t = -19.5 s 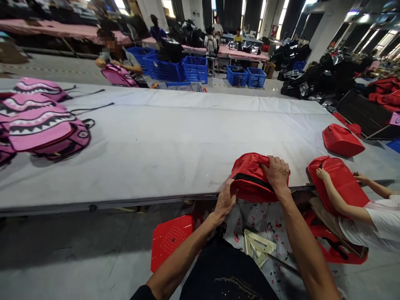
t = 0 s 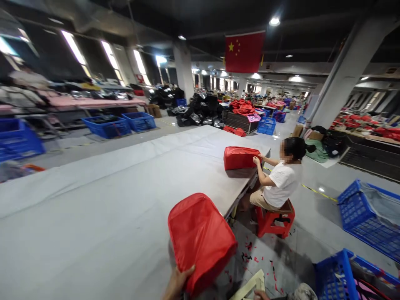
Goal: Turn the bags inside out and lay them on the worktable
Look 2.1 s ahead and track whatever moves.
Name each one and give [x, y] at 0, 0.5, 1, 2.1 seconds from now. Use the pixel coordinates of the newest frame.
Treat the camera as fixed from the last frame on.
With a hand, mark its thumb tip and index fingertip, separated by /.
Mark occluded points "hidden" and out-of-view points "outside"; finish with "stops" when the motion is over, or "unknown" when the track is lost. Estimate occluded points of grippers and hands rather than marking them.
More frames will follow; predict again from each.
pink backpack with red lining: hidden outside [182, 251] [182, 273]

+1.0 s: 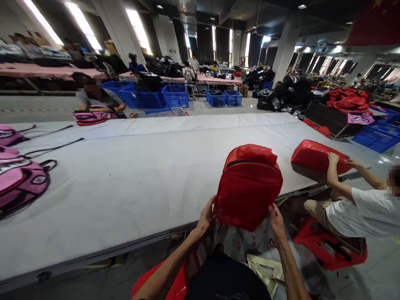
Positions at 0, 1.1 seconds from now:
pink backpack with red lining: [248, 187] [249, 197]
left hand: [222, 205]/[219, 192] [226, 201]/[226, 197]
right hand: [271, 204]/[269, 201] [262, 183]/[265, 184]

